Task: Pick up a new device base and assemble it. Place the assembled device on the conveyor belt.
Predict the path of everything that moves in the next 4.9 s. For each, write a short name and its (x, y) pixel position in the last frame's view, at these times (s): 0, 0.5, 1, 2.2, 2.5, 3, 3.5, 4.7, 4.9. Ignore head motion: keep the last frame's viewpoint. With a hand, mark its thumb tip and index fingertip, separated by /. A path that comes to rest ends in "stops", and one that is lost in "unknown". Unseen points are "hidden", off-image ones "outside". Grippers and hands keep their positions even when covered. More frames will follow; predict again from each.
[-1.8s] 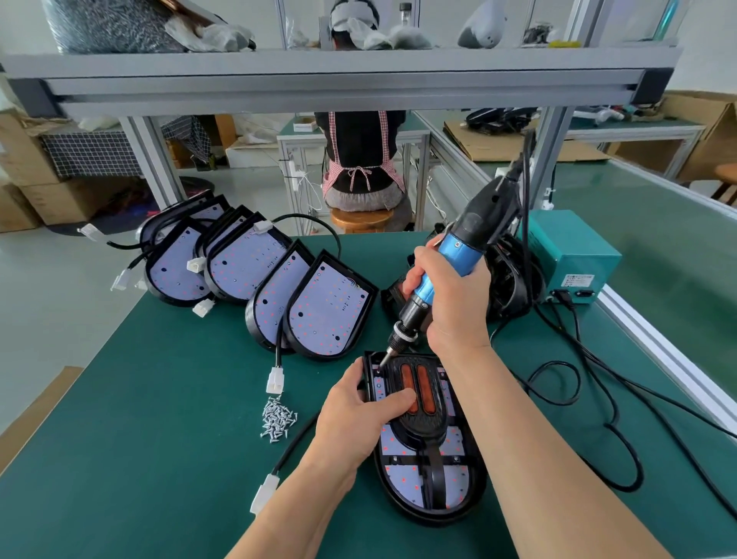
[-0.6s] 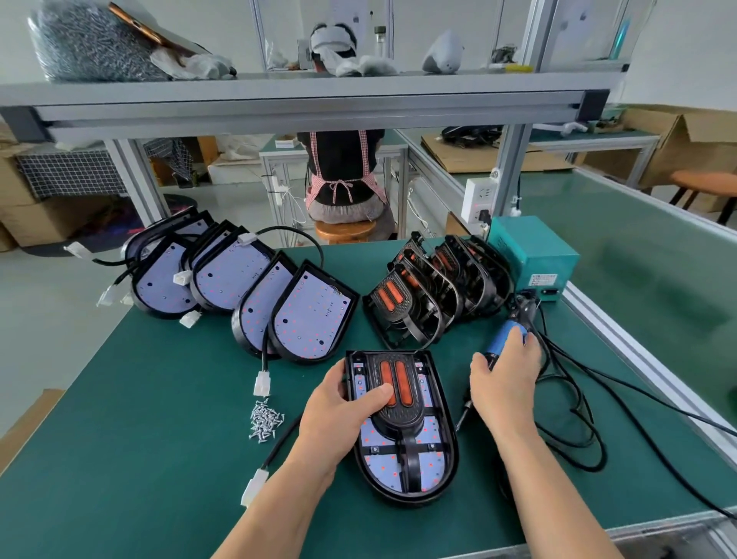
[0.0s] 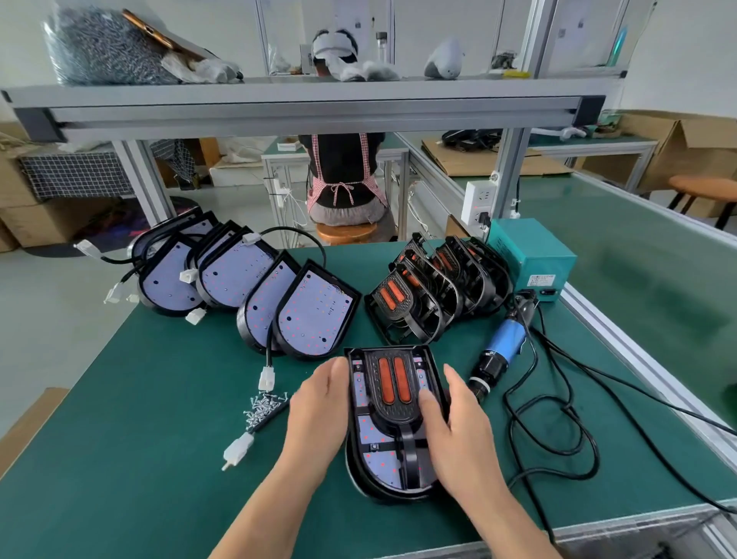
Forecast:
assembled black lamp with orange strips: (395, 420) (405, 408) (406, 404) (491, 343) (644, 297) (729, 320) outside (670, 321) (670, 321)
left hand: (343, 361)/(355, 383) (293, 398)/(308, 383) (339, 369)/(354, 369) (411, 366)/(426, 371) (414, 374)/(434, 384) (416, 382)/(431, 392) (421, 383)/(434, 390) (376, 351)/(384, 353) (312, 314)/(291, 291)
right hand: (425, 389)/(445, 357) (439, 395)/(428, 368) (442, 391)/(434, 360) (484, 371)/(512, 325) (619, 321)/(666, 309) (693, 314)/outside (679, 330)/(728, 338) (422, 354)/(425, 335) (415, 356)/(418, 339)

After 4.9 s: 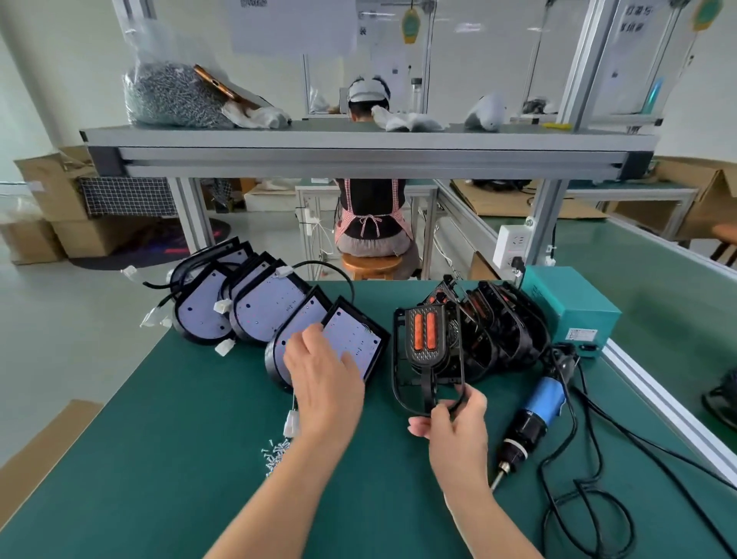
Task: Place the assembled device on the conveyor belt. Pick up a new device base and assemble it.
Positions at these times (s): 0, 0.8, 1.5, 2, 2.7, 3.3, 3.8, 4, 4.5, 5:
blue and black electric screwdriver: (546, 399) (546, 399) (546, 399) (546, 399) (546, 399) (546, 399) (546, 399) (544, 399) (552, 402) (569, 416)
black cover frame with orange strips: (427, 357) (435, 348) (402, 370) (398, 381) (395, 386) (401, 397) (410, 442) (417, 435) stops
black base with white LED board and cable: (352, 343) (376, 365) (391, 390) (393, 392) (392, 394) (398, 407) (408, 450) (414, 453) stops
left hand: (341, 355)/(321, 330) (343, 370)/(345, 364) (355, 385)/(365, 404) (373, 388)/(356, 374) (363, 386)/(360, 369) (366, 397)/(363, 391) (375, 437)/(355, 405) (345, 432)/(361, 443) (314, 438)/(319, 443) (372, 426)/(380, 428)
right hand: (445, 409)/(448, 390) (447, 397)/(468, 361) (422, 399)/(434, 384) (427, 410)/(438, 368) (426, 420)/(412, 388) (425, 430)/(414, 414) (452, 449)/(446, 426) (508, 420)/(529, 404) (526, 410)/(575, 388) (562, 396)/(536, 408)

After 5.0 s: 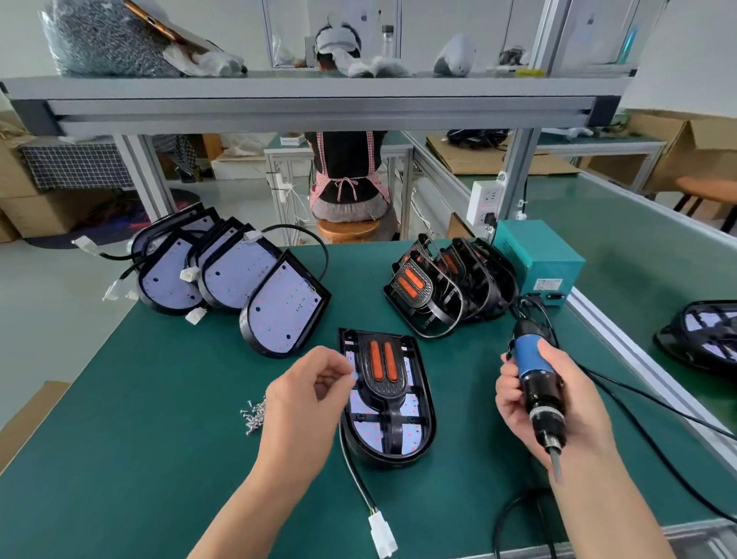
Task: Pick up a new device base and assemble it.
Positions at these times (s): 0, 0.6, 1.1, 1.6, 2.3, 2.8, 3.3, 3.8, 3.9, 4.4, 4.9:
blue and black electric screwdriver: (533, 357) (573, 308) (568, 308) (563, 310) (559, 309) (566, 309) (560, 318) (544, 302) (540, 299) (506, 254) (473, 256)
small silver screw: hidden (419, 404) (419, 392) (416, 392) (419, 396) (417, 389) (413, 390) (408, 387) (407, 385) (416, 344) (407, 346)
left hand: (347, 379)/(353, 380) (416, 403)/(418, 398) (422, 403)/(418, 394) (419, 400)/(414, 395) (424, 407)/(423, 402) (413, 397)/(415, 386) (408, 397)/(414, 382) (406, 394)/(413, 354) (408, 392)/(416, 349) (390, 365)/(332, 328) (390, 366)/(354, 345)
right hand: (527, 339)/(503, 353) (541, 276)/(542, 282) (538, 275)/(552, 280) (531, 279)/(544, 283) (526, 280)/(539, 278) (534, 275)/(547, 280) (526, 286)/(542, 289) (510, 278)/(530, 279) (505, 275)/(527, 273) (477, 235)/(500, 239) (443, 240)/(465, 239)

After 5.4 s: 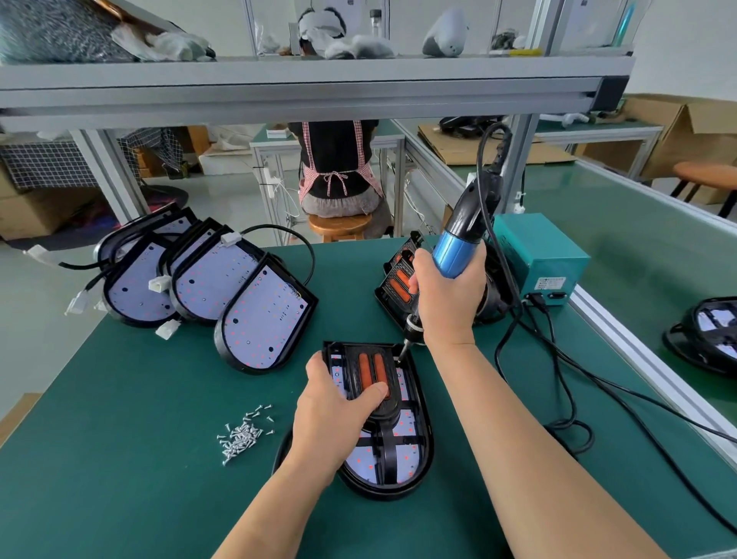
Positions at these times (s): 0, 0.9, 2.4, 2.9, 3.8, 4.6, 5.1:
blue and black electric screwdriver: (453, 256) (460, 271) (575, 321) (583, 334) (582, 336) (521, 336) (500, 335)
small silver screw: hidden hidden (370, 415) (405, 420) (418, 431) (438, 463) hidden
left hand: (380, 383)/(344, 359) (396, 390)/(356, 358) (369, 424)/(358, 406) (398, 432)/(401, 398) (400, 420)/(403, 383) (401, 412)/(355, 380) (399, 409)/(354, 377)
right hand: (420, 253)/(439, 246) (418, 257)/(431, 243) (568, 268)/(570, 284) (572, 280)/(573, 300) (563, 287)/(570, 305) (482, 304)/(492, 307) (456, 320)/(474, 323)

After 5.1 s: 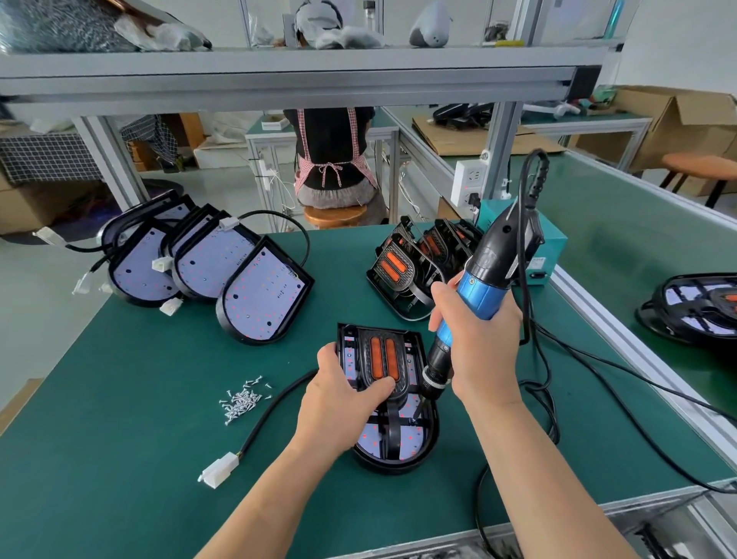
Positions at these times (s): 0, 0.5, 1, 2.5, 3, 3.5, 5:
blue and black electric screwdriver: (474, 300) (456, 304) (525, 291) hidden hidden (538, 289) (428, 298)
small silver screw: hidden hidden hidden (373, 370) (378, 374) (376, 364) (355, 420)
left hand: (387, 374)/(346, 348) (389, 374)/(346, 346) (368, 354)/(338, 348) (366, 375)/(373, 371) (374, 377)/(377, 374) (371, 362)/(375, 365) (373, 359)/(349, 378)
right hand: (435, 286)/(452, 290) (412, 293)/(421, 276) (489, 257)/(507, 258) unknown

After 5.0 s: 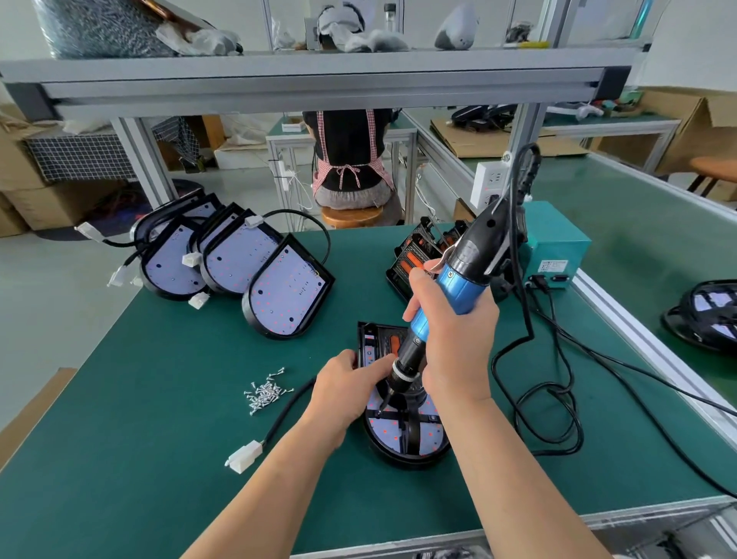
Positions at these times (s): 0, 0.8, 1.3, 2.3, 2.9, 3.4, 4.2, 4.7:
blue and black electric screwdriver: (453, 295) (418, 300) (480, 284) (525, 294) (546, 274) (547, 277) (535, 282) (519, 260)
small silver screw: hidden hidden hidden hidden (393, 352) (396, 353) (391, 345) (381, 338)
left hand: (395, 355)/(370, 373) (384, 367)/(370, 374) (380, 338)/(355, 378) (322, 347)/(328, 350) (393, 363)/(401, 355) (392, 361)/(398, 347) (386, 350)/(401, 317) (373, 348)/(362, 310)
right hand: (415, 272)/(427, 273) (371, 292)/(382, 281) (436, 270)/(449, 258) (493, 261)/(508, 268) (522, 236)/(531, 245) (519, 238)/(532, 244) (507, 246)/(518, 256) (493, 230)/(506, 237)

